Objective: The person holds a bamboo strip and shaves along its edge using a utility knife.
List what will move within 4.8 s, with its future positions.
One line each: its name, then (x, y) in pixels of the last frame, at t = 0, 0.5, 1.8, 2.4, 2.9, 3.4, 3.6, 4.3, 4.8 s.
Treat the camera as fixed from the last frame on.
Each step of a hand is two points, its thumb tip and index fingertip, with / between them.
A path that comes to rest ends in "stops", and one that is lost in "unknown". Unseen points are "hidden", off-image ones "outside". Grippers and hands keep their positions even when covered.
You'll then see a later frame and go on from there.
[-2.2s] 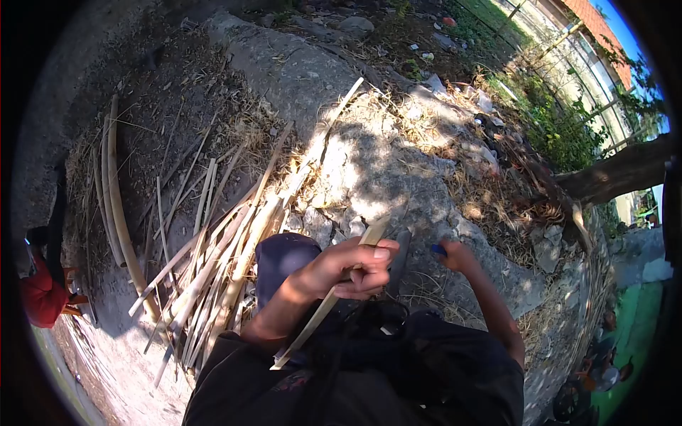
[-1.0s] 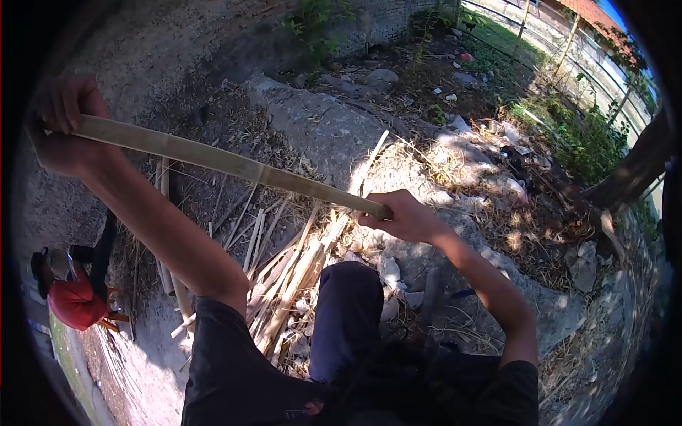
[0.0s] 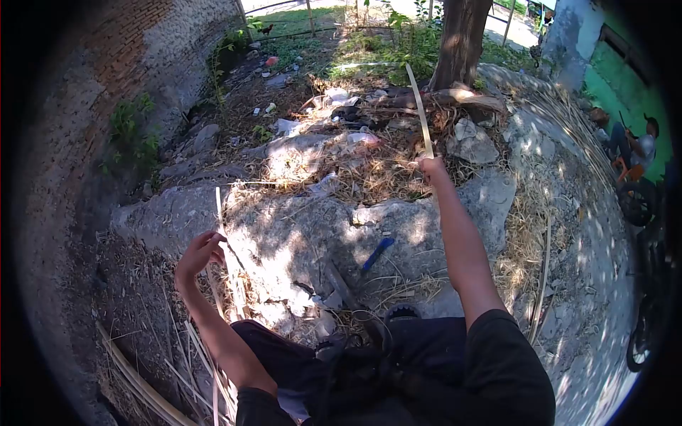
long flat bamboo strip: (422, 115) (419, 54) (444, 120) (310, 129) (192, 183) (169, 229) (167, 230) (188, 243) (189, 240)
left hand: (218, 235)/(224, 241) (205, 242)/(209, 247) (194, 250)/(199, 254) (205, 215)/(214, 220) (171, 204)/(194, 194) (155, 219)/(165, 216) (152, 222)/(163, 220) (151, 226)/(164, 221) (154, 222)/(169, 218)
right hand: (416, 158)/(420, 161) (416, 118)/(422, 115) (450, 178)/(458, 172) (328, 140)/(315, 154) (230, 193)/(225, 220) (271, 199)/(277, 192) (338, 175)/(349, 170) (383, 192)/(387, 196) (379, 189)/(385, 195)

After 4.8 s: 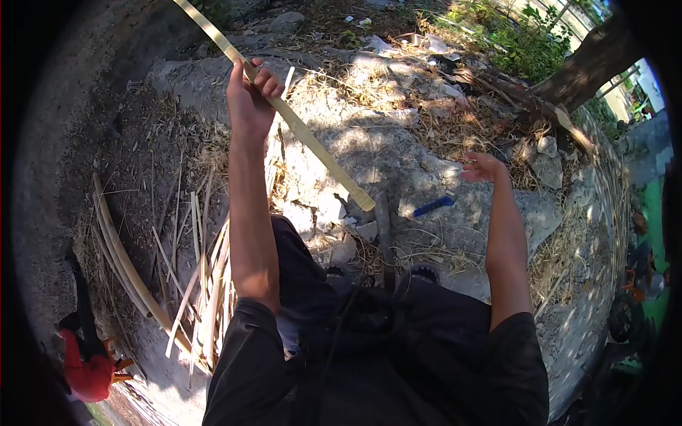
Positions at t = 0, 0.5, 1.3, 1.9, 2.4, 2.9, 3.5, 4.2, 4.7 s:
long flat bamboo strip: (273, 98) (274, 100) (276, 95) (291, 91) (297, 92) (295, 94) (286, 89) (234, 82) (154, 111)
left hand: (237, 59)/(260, 62) (235, 59)/(261, 63) (250, 56)/(274, 62) (268, 53)/(291, 60) (274, 52)/(296, 59) (273, 52)/(295, 60) (268, 52)/(289, 61) (222, 58)/(239, 63) (127, 67)/(146, 63)
right hand: (468, 150)/(466, 158) (465, 145)/(467, 158) (456, 172)/(472, 172) stops

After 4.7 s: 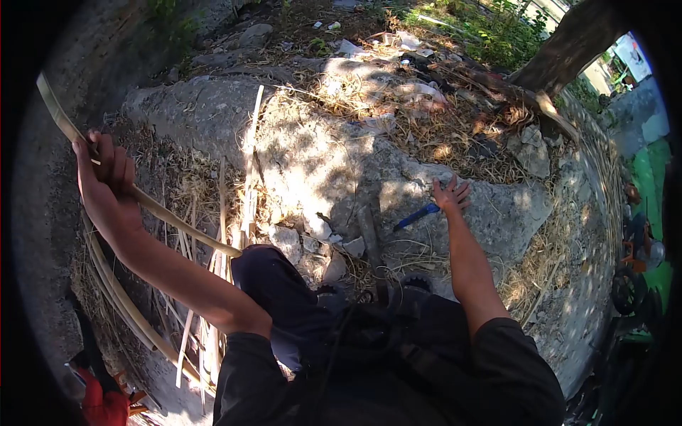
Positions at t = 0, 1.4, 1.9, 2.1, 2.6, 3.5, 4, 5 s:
long flat bamboo strip: (115, 181) (156, 159) (254, 84) (273, 83) (315, 70) (321, 79) stops
left hand: (79, 142)/(97, 133) (190, 206)/(211, 200) (242, 146)/(292, 146) (270, 149)/(302, 146) (309, 153)/(316, 152) (312, 168)/(304, 163) (312, 167)/(305, 163) (313, 169)/(310, 164)

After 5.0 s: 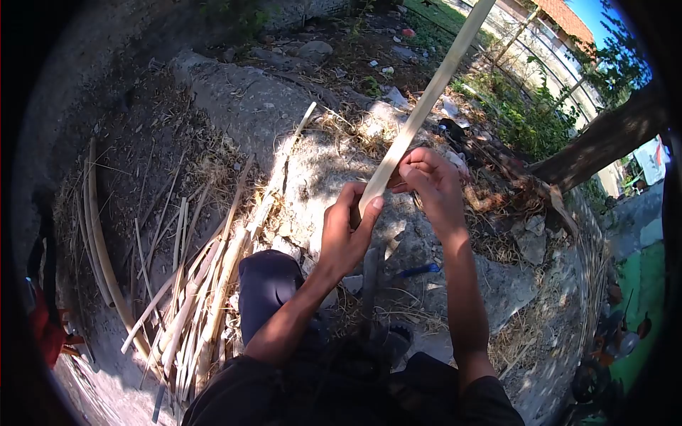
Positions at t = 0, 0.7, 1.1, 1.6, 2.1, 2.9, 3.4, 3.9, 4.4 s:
long flat bamboo strip: (410, 130) (405, 129) (403, 130) (388, 139) (364, 181) (365, 161) (361, 167) (361, 158) (373, 155)
blue utility knife: (417, 272) (417, 272) (417, 272) (417, 272) (408, 272) (413, 261) (405, 196) (373, 203) (372, 204)
left hand: (377, 202)/(374, 196) (374, 201)/(369, 197) (375, 198)/(369, 195) (371, 198)/(365, 195) (368, 203)/(362, 203) (363, 212)/(368, 214) (372, 212)/(372, 218) (372, 212)/(363, 214) (364, 205)/(360, 200)
right hand: (404, 166)/(399, 166) (389, 180)/(386, 177) (386, 177)/(381, 175) (381, 185)/(379, 183) (414, 261)/(411, 255) (417, 270)/(415, 259) (401, 195)/(399, 170) (381, 209)/(374, 175) (377, 214)/(371, 181)

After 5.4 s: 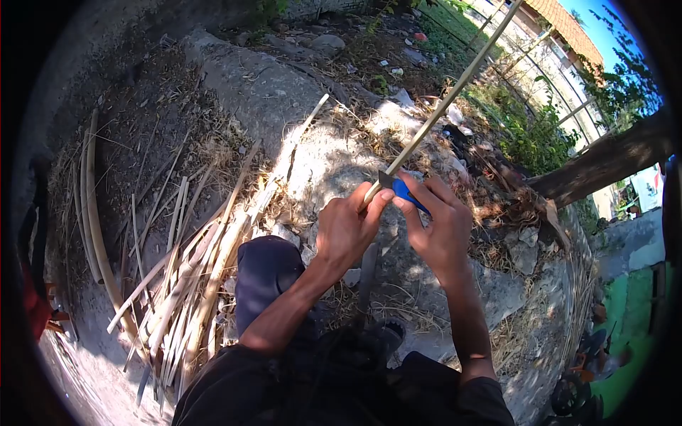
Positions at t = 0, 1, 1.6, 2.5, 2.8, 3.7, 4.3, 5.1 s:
long flat bamboo strip: (410, 147) (402, 146) (408, 145) (401, 142) (412, 143) (411, 142) (446, 151) (442, 152)
blue utility knife: (408, 194) (406, 197) (406, 194) (419, 190) (417, 192) (422, 180) (512, 122) (518, 147)
left hand: (385, 192)/(371, 204) (388, 196)/(378, 191) (387, 195)/(377, 192) (379, 188)/(380, 194) (385, 193)/(384, 196) (383, 194)/(380, 201) (401, 215)/(395, 219) (401, 214)/(384, 221)
right hand: (401, 200)/(402, 176) (396, 203)/(397, 178) (399, 201)/(400, 175) (407, 196)/(411, 178) (406, 198)/(410, 178) (411, 186)/(415, 167) (502, 118)/(513, 108) (494, 118)/(486, 107)

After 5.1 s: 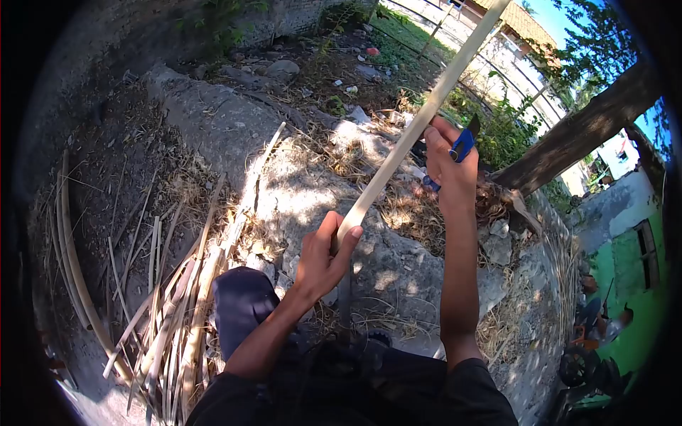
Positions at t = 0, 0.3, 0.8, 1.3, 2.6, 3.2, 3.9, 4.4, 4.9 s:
long flat bamboo strip: (389, 167) (391, 176) (389, 182) (378, 177) (395, 184) (367, 212) (373, 253) (342, 247) (344, 242)
blue utility knife: (457, 151) (447, 163) (439, 177) (421, 182) (443, 179) (411, 192) (395, 262) (365, 238) (367, 234)
left hand: (358, 229)/(344, 238) (365, 231)/(352, 232) (362, 229)/(357, 244) (362, 231)/(360, 239) (377, 245)/(376, 248) (360, 220)/(369, 245) (364, 283)/(363, 294) (344, 260)/(342, 271) (343, 255)/(346, 273)
right hand: (430, 129)/(424, 118) (415, 146)/(410, 141) (404, 168)/(399, 163) (390, 182)/(392, 167) (431, 171)/(428, 157) (403, 200)/(401, 187) (382, 272)/(398, 257) (358, 246)/(370, 232) (357, 242)/(369, 227)

